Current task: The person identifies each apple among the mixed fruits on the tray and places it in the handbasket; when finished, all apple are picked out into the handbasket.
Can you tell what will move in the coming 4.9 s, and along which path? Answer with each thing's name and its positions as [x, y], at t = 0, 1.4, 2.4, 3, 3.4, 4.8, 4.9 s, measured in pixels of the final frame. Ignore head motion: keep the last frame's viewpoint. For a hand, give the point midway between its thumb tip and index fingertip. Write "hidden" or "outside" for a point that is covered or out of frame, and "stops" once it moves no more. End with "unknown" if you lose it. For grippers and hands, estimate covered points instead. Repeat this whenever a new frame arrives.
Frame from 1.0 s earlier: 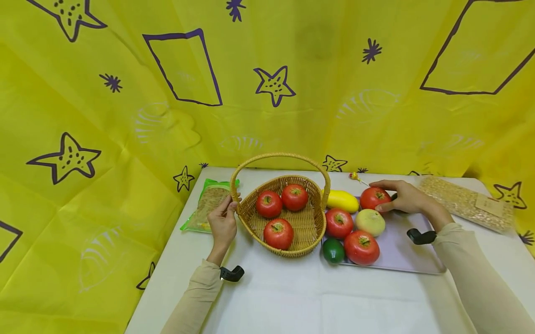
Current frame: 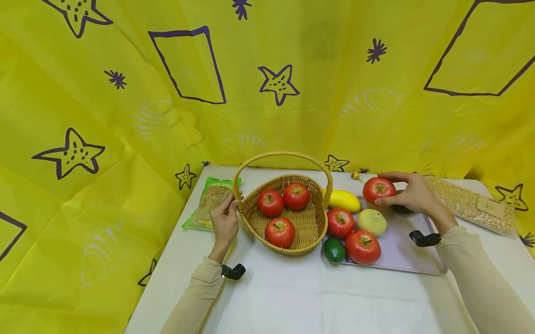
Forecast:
red apple: [379, 191] [343, 214] [313, 223] [309, 223] [307, 224] [302, 231] [302, 231]
right hand: [382, 189] [350, 212] [317, 221] [312, 220] [310, 221] [303, 230] [303, 230]

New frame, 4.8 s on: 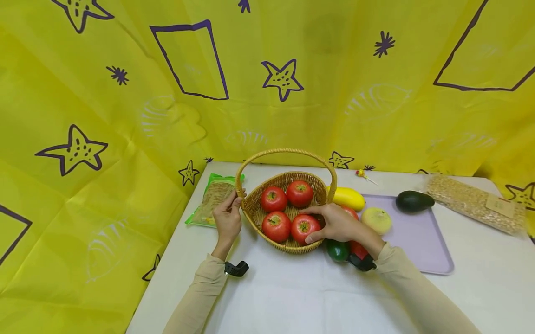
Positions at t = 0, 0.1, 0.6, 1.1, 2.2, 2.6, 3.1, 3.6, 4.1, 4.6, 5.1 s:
red apple: [358, 250] [358, 250] [358, 250] [358, 250] [358, 250] [358, 250] [358, 250] [368, 248] [367, 247] [372, 249] [370, 243]
right hand: [306, 228] [306, 228] [306, 228] [306, 227] [353, 231] [375, 244] [377, 250] [367, 249] [365, 247] [374, 246] [372, 238]

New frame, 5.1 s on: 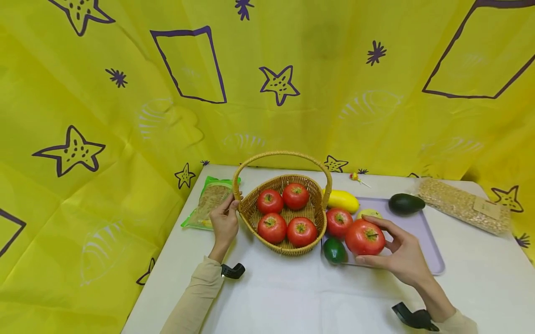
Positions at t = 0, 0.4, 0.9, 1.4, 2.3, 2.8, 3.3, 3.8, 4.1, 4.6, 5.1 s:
red apple: [364, 238] [343, 230] [317, 219] [292, 210] [265, 200] [258, 200] [255, 201] [253, 204] [252, 206] [256, 208] [256, 209]
right hand: [366, 238] [346, 231] [319, 220] [293, 209] [265, 201] [257, 200] [255, 202] [253, 206] [254, 208] [257, 210] [257, 211]

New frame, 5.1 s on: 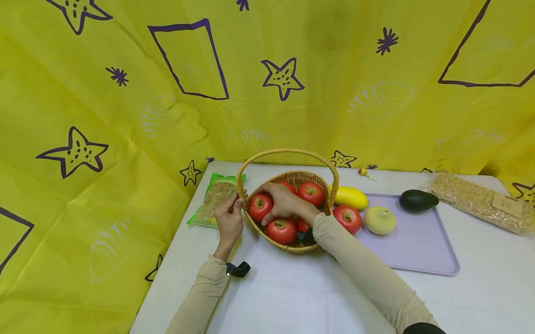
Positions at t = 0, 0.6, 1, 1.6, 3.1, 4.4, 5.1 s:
red apple: [348, 219] [348, 219] [348, 219] [348, 219] [348, 220] [341, 214] [313, 209]
right hand: [262, 209] [266, 207] [293, 221] [349, 232] [349, 221] [347, 213] [318, 207]

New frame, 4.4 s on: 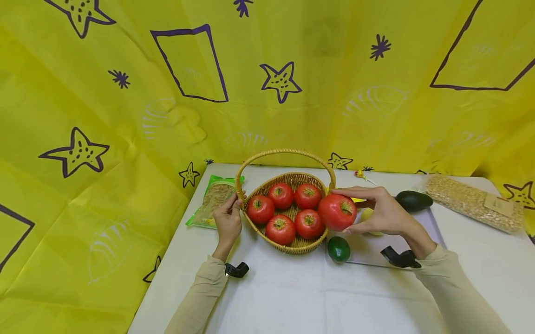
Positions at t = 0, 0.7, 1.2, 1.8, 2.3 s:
red apple: [337, 212] [311, 207] [293, 205] stops
right hand: [343, 213] [315, 207] [297, 206] [295, 203] [293, 201]

